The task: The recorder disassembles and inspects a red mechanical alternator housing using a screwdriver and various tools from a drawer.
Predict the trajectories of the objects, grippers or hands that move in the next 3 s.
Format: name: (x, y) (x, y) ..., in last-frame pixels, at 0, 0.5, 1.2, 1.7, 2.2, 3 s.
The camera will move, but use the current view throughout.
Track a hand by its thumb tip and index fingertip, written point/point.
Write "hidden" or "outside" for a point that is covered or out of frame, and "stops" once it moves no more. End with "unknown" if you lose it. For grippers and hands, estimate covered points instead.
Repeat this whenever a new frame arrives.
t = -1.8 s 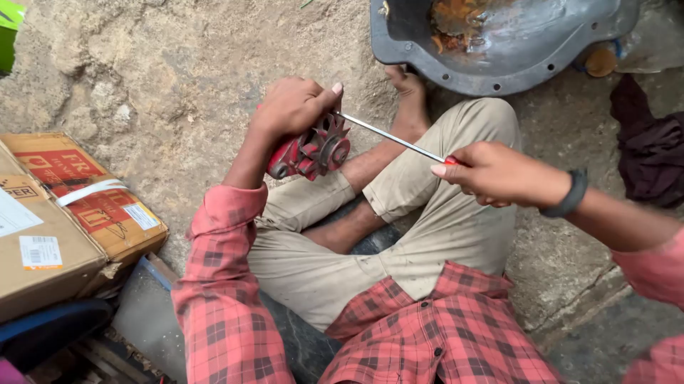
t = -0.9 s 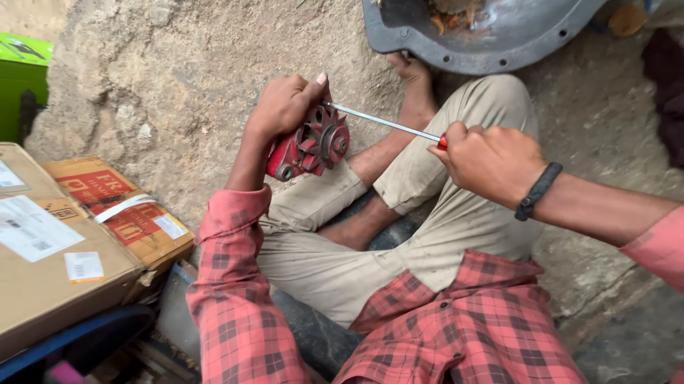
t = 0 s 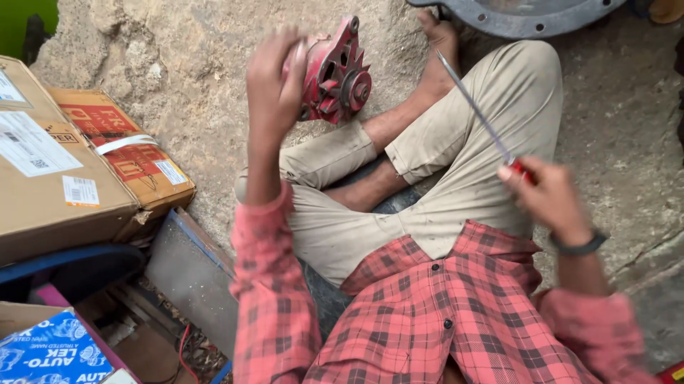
red-handled screwdriver: (497, 141) (379, 225) (369, 234) (374, 260) (395, 252) (681, 263)
red alternator: (329, 75) (327, 125) stops
left hand: (300, 50)/(301, 33) (354, 217)/(375, 198) (274, 250)/(276, 245) (356, 269)/(360, 263) (397, 254)/(400, 247) (644, 268)/(659, 254)
right hand: (502, 171)/(508, 170) (410, 256)/(406, 237) (374, 241)/(355, 221) (435, 240)/(400, 232) (434, 265)/(411, 247) outside

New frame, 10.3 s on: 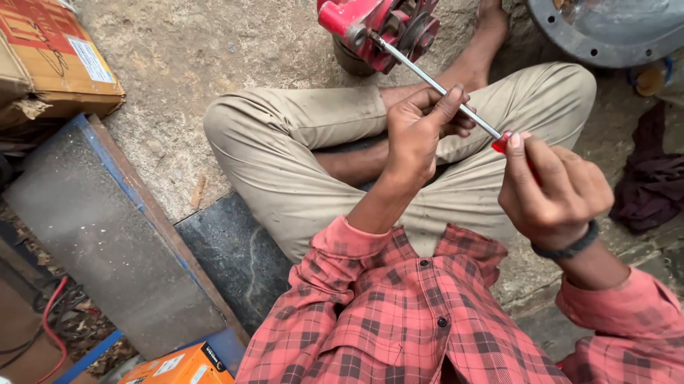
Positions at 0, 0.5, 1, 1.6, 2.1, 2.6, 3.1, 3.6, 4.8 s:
red-handled screwdriver: (476, 118) (492, 103) (493, 112) (487, 111) (485, 111) (499, 107) (499, 121) (495, 126) (499, 112)
left hand: (454, 93)/(463, 101) (460, 84)/(476, 83) (461, 90)/(480, 87) (472, 90)/(486, 75) (467, 89)/(481, 77) (461, 78)/(472, 72) (462, 77)/(467, 92) (453, 82)/(464, 86) (458, 79)/(467, 84)
right hand: (523, 140)/(519, 133) (541, 145)/(550, 128) (528, 168)/(541, 122) (526, 169)/(532, 127) (538, 168)/(528, 130) (548, 159)/(549, 116) (541, 175)/(552, 135) (497, 122)/(469, 144) (551, 165)/(539, 137)

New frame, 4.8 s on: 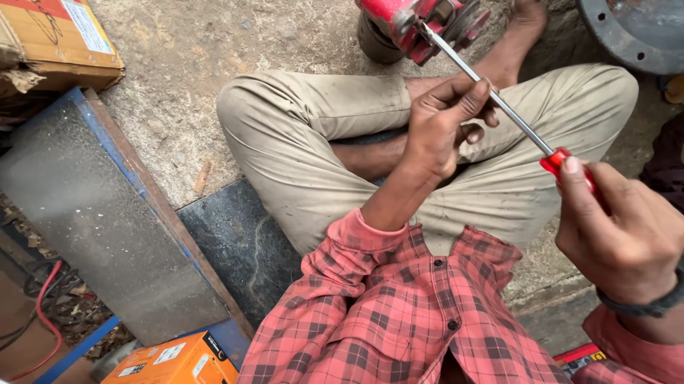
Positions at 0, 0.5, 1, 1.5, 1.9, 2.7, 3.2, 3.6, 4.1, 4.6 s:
red-handled screwdriver: (522, 124) (516, 127) (517, 131) (511, 129) (521, 125) (511, 133) (516, 131) (508, 138) stops
left hand: (479, 86)/(487, 92) (471, 87)/(487, 79) (474, 85)/(484, 88) (469, 87)/(477, 92) (467, 86)/(482, 85) (464, 84)/(472, 90) (460, 85)/(469, 83) stops
right hand: (573, 182)/(566, 154) (563, 193)/(572, 146) (562, 195)/(582, 148) (554, 187)/(569, 152) (542, 193)/(564, 156) (544, 199)/(568, 163) (549, 187)/(563, 153) (542, 200)/(568, 162) (552, 213)/(564, 167) (544, 213)/(565, 168)

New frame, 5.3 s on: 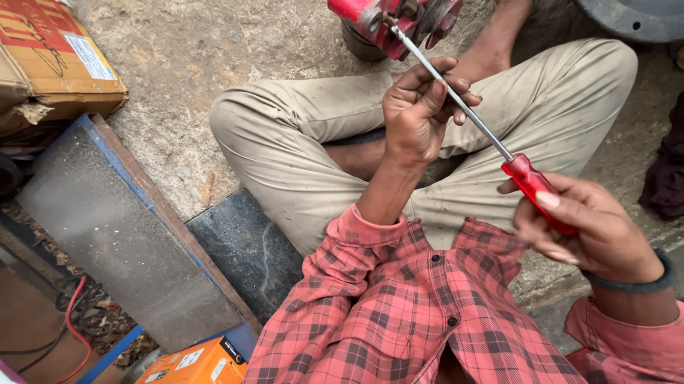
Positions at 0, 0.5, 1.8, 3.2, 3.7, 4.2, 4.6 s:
red-handled screwdriver: (486, 131) (484, 131) (435, 117) (389, 152) stops
long metal bolt: (387, 20) (387, 20) hidden (370, 33) (370, 31) (376, 30) (371, 31)
left hand: (438, 80)/(451, 65) (436, 77)/(449, 72) (412, 75)/(422, 64) (339, 107)/(372, 122) (340, 106)/(373, 115) (344, 107)/(375, 122) (345, 109)/(373, 125)
right hand: (536, 194)/(557, 146) (538, 196)/(541, 156) (502, 200)/(485, 178) (365, 43)/(370, 27) (368, 45)/(371, 27) (382, 43)/(380, 28) (376, 34)/(377, 30)

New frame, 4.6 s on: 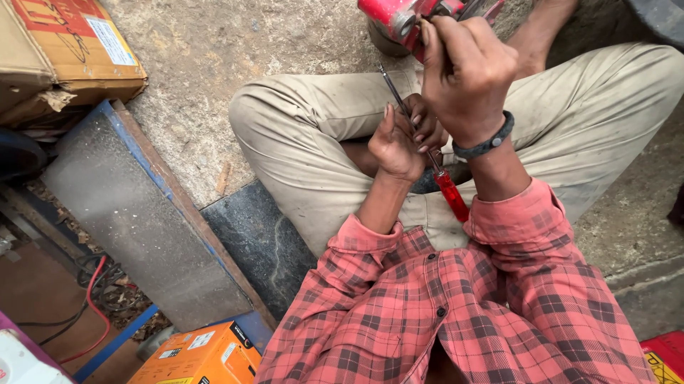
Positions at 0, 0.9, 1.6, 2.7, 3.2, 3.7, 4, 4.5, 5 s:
red-handled screwdriver: (427, 149) (429, 149) (430, 153) (424, 170) (420, 177) (467, 216) (481, 215) (546, 224) (553, 179)
long metal bolt: (422, 21) (436, 22) (477, 59) hidden hidden hidden hidden hidden hidden
left hand: (385, 104)/(412, 122) (391, 103)/(416, 121) (391, 109)/(414, 126) (399, 114)/(412, 133) (435, 151)/(435, 156) (473, 225)/(467, 220) (480, 237)/(489, 228) (435, 177)/(440, 172) (433, 168)/(438, 169)
right hand: (434, 27)/(436, 23) (445, 43)/(446, 22) (494, 67)/(497, 59) (624, 174)/(631, 166) (525, 235)/(529, 226) (445, 273)/(470, 245) (460, 259)/(471, 242) (528, 224)/(530, 232) (510, 198)/(521, 190)

